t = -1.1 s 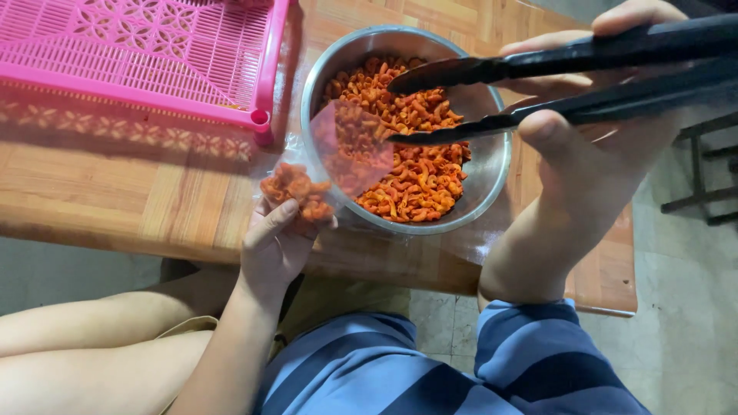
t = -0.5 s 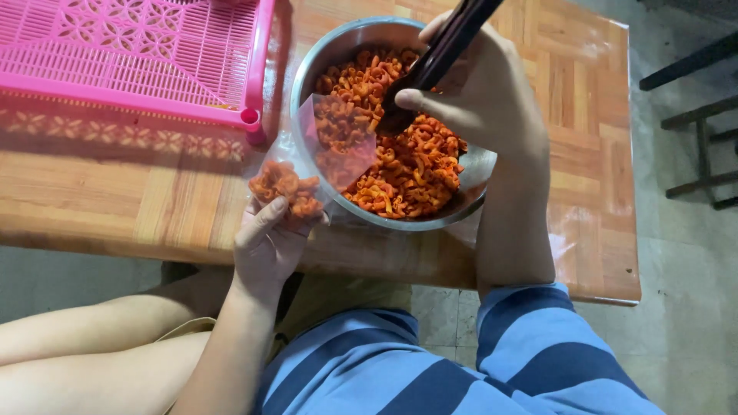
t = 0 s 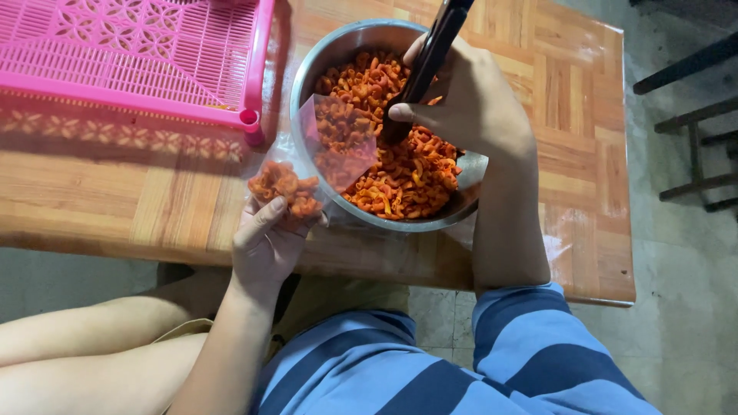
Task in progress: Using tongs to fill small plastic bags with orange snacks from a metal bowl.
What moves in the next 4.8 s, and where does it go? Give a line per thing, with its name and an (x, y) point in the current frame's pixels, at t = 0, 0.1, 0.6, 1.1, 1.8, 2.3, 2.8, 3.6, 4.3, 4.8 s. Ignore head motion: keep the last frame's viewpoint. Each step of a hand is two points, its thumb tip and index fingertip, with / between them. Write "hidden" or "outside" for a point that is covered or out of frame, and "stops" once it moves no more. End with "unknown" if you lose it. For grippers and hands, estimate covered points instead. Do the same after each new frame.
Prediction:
black kitchen tongs: (427, 63) (423, 65) (420, 69) (440, 58) (593, 70) (616, 117) (697, 126) (655, 250) (640, 130) (563, 97)
small clear bag of orange snacks: (304, 171) (305, 172) (305, 172) (305, 175) (310, 179) (317, 192) (298, 164) (365, 196) (108, 8) outside
left hand: (280, 201)/(287, 169) (281, 201)/(288, 169) (282, 203)/(289, 172) (283, 202)/(290, 172) (289, 207)/(292, 172) (295, 214)/(302, 183) (269, 199)/(278, 165) (350, 262)/(358, 198) (174, 77)/(138, 62) (205, 14)/outside
right hand: (392, 117)/(409, 70) (391, 119)/(408, 69) (393, 121)/(413, 74) (401, 109)/(424, 69) (507, 96)/(591, 38) (459, 178)/(547, 90) (555, 195)/(640, 83) (500, 308)/(514, 223) (489, 189)/(562, 84) (447, 151)/(507, 54)

